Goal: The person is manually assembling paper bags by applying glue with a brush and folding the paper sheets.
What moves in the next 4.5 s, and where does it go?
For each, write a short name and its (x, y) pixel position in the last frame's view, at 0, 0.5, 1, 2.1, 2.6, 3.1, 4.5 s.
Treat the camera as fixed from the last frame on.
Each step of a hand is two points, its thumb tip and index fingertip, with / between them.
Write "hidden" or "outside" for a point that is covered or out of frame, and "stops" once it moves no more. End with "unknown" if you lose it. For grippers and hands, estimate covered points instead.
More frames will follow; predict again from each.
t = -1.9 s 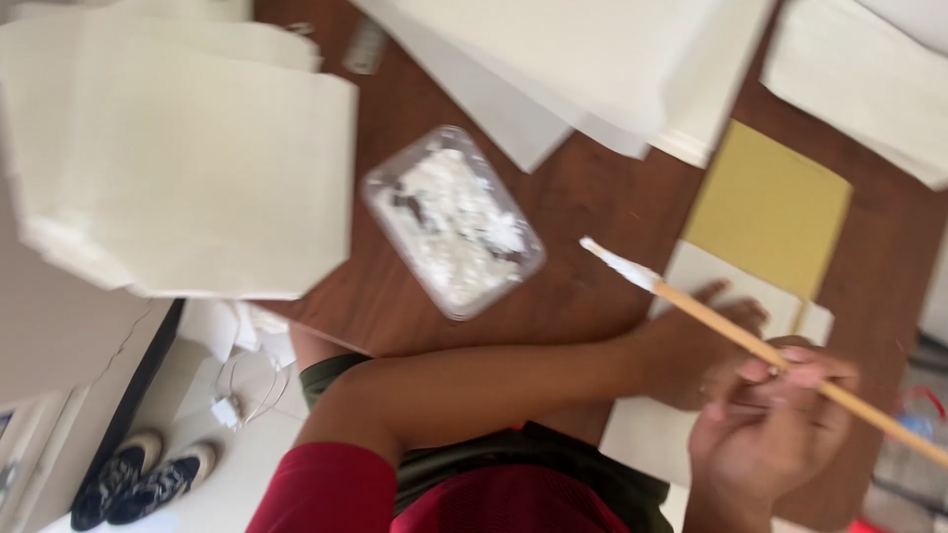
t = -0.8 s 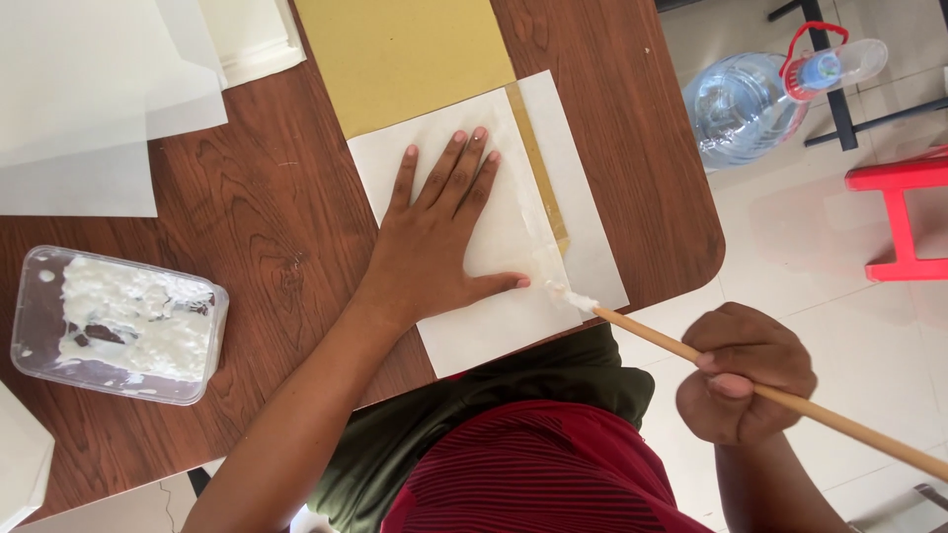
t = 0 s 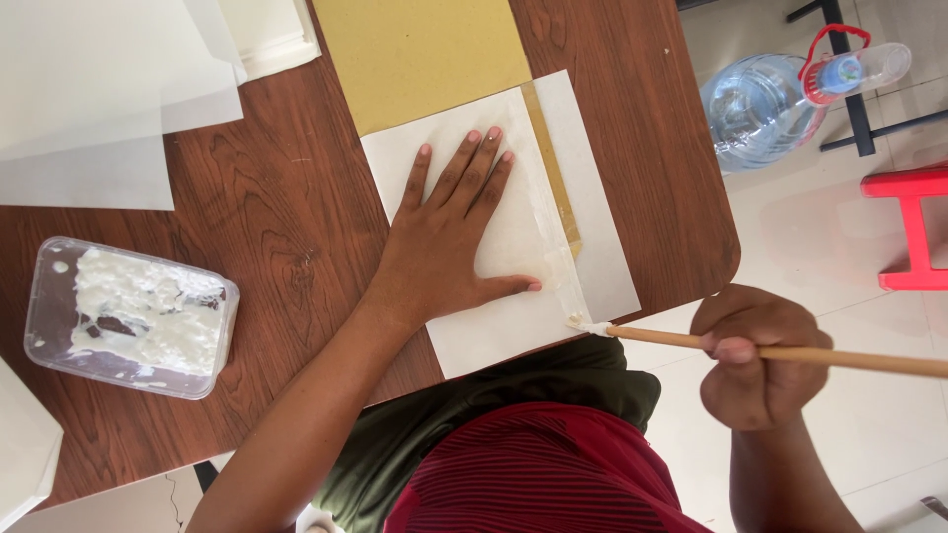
wooden glue brush: (778, 354) (766, 283) (765, 369) (308, 206) (43, 246) (67, 251) (67, 251)
left hand: (543, 284)/(509, 151) (543, 288)/(507, 152) (544, 288)/(508, 151) (534, 259)/(487, 150) (465, 210)/(413, 120) (536, 264)/(503, 154) (542, 265)/(507, 156)
right hand: (734, 335)/(721, 340) (763, 262)/(748, 273) (723, 354)/(714, 361) (182, 295)/(253, 266) (2, 290)/(41, 231) (634, 222)/(631, 194) (596, 299)/(603, 287)

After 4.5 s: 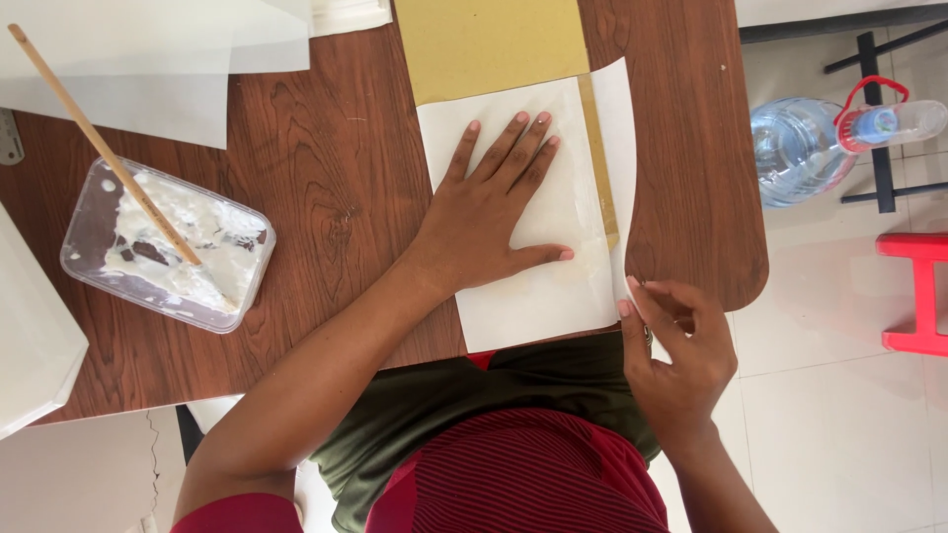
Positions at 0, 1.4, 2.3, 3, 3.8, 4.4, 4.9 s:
left hand: (575, 254)/(556, 143) (574, 253)/(554, 135) (567, 211)/(551, 133) (562, 200)/(546, 102) stops
right hand: (623, 295)/(633, 283) (601, 303)/(603, 313) (663, 276)/(639, 246) (595, 169)/(584, 91) (589, 240)/(579, 141) (624, 359)/(604, 259) (633, 419)/(616, 327)

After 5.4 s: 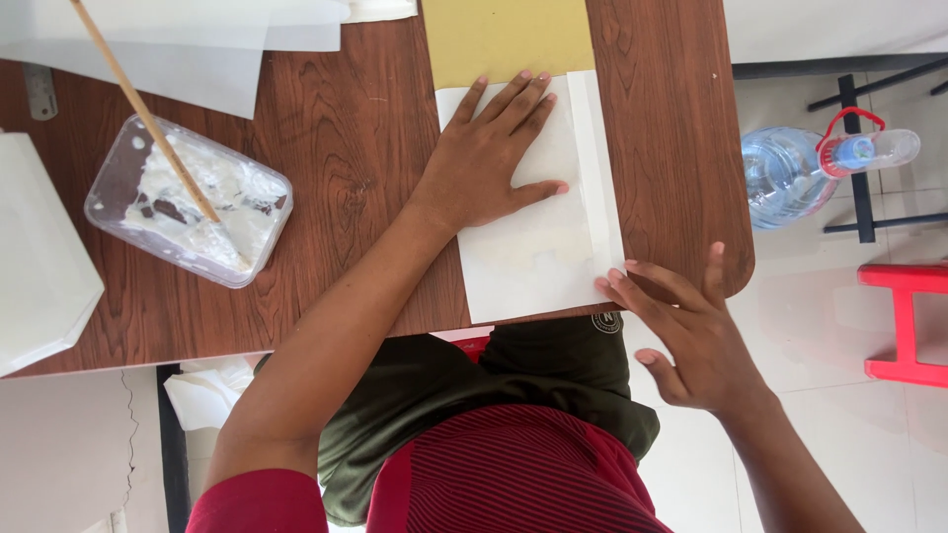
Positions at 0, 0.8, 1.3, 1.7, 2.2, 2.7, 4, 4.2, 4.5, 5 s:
white paper bag being folded: (530, 197) (531, 201) (526, 201) (522, 202) (520, 225) (519, 218) (528, 197) (529, 194) (532, 192) (534, 189)
left hand: (567, 184)/(548, 97) (525, 336)/(531, 256) (489, 302)/(525, 255) (486, 272)/(520, 234) (505, 282)/(520, 219) (521, 213)/(526, 223) (535, 184)/(531, 178) (529, 179)/(537, 174) (534, 177)/(541, 169) (532, 176)/(546, 158)
right hand: (640, 358)/(614, 274) (654, 303)/(673, 253) (575, 316)/(608, 272) (578, 309)/(608, 258) (565, 276)/(561, 212) (546, 231)/(554, 171) (570, 192)/(568, 204) (572, 188)/(571, 202) (573, 185)/(570, 185) (565, 181)/(568, 150)

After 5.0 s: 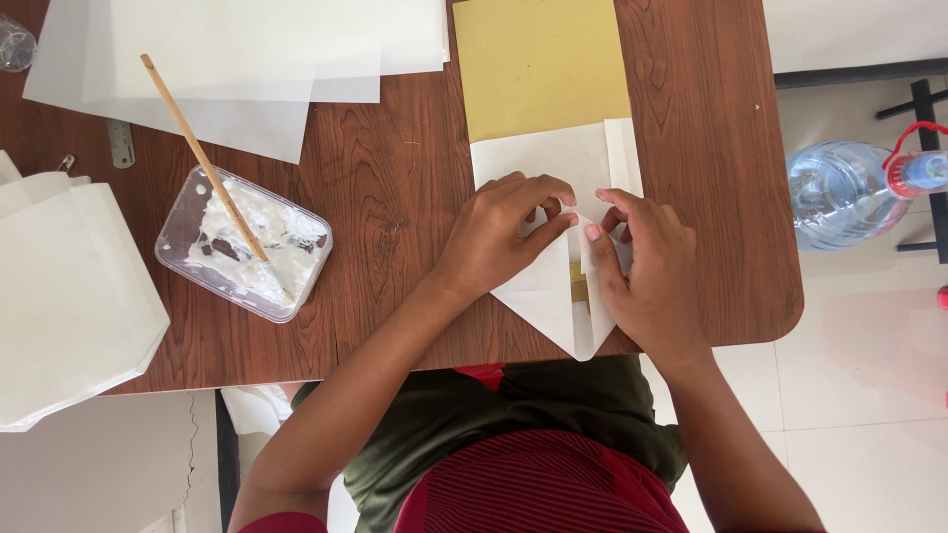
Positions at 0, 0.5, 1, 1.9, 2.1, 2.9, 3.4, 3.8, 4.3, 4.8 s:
white paper bag being folded: (563, 232) (561, 225) (558, 218) (564, 215) (564, 217) (560, 223) (558, 230) (556, 242) (558, 251) (545, 267)
left hand: (561, 219)/(574, 203) (553, 206)/(568, 183) (555, 198)/(570, 174) (560, 194)/(581, 181) (555, 199)/(584, 187) (553, 266)/(570, 200) (546, 272)/(562, 196) (545, 275)/(559, 198) (544, 291)/(554, 208) (511, 333)/(504, 278)
right hand: (594, 226)/(597, 194) (592, 210)/(594, 188) (581, 207)/(587, 177) (586, 284)/(577, 265) (587, 286)/(572, 258) (585, 319)/(579, 286) (603, 377)/(590, 340) (585, 412)/(576, 366) (594, 283)/(569, 245) (562, 283)/(534, 246)

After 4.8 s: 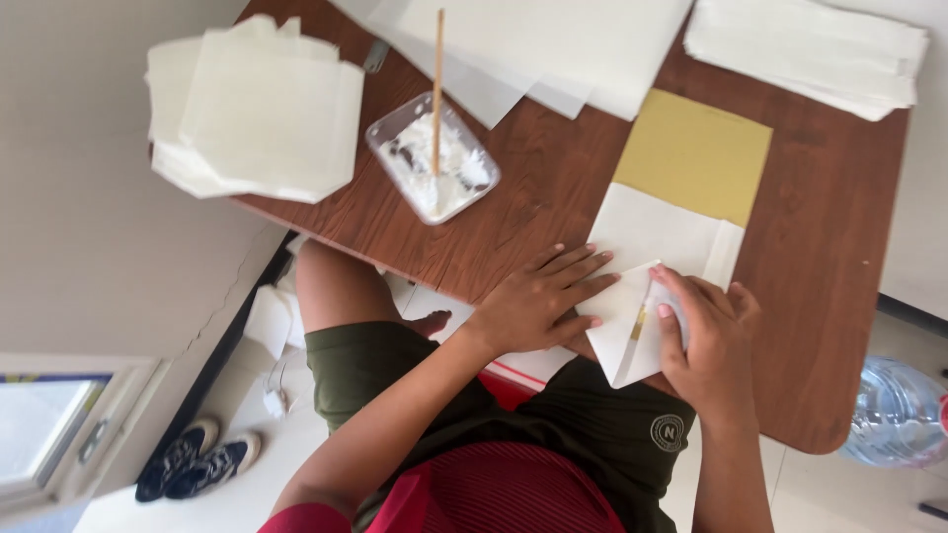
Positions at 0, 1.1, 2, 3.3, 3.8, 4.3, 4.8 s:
wooden glue brush: (437, 111) (437, 111) (532, 50) (823, 235) (810, 238) (802, 262) (818, 263)
white paper bag being folded: (656, 284) (627, 267) (598, 250) (649, 267) (650, 276) stops
left hand: (599, 324)/(616, 279) (599, 302)/(595, 286) (580, 272)/(584, 276) (615, 271)/(660, 242) (620, 290)/(659, 260) stops
right hand: (662, 305)/(655, 264) (475, 103)/(479, 120) (488, 55)/(502, 60) (851, 198)/(827, 220) (771, 222)/(758, 241) (762, 243)/(756, 257) (746, 241)/(741, 274)

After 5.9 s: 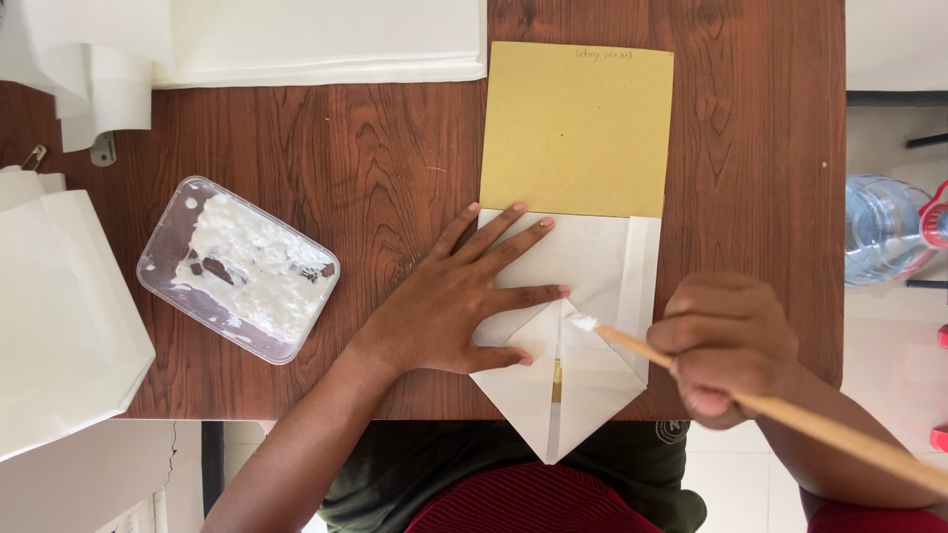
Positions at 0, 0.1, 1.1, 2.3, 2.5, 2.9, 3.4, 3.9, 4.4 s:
wooden glue brush: (763, 403) (747, 419) (752, 374) (839, 318) (803, 233) (464, 184) (208, 199) (197, 205) (197, 205)
white paper bag being folded: (564, 326) (564, 326) (562, 326) (564, 330) (560, 334) (547, 346) (534, 367) (547, 336) (559, 329)
left hand: (534, 357)/(569, 292) (534, 356)/(568, 291) (532, 367)/(567, 290) (535, 370)/(566, 289) (524, 367)/(537, 289) (525, 361)/(511, 337) (502, 357)/(496, 345) (502, 350)/(496, 345) (512, 339)/(508, 340)
right hand: (702, 402)/(693, 374) (683, 416)/(675, 380) (630, 353)/(639, 355) (754, 340)/(718, 315) (851, 231)/(817, 218) (404, 224)/(424, 217) (178, 221)/(209, 166) (632, 348)/(635, 332) (583, 352)/(600, 342)

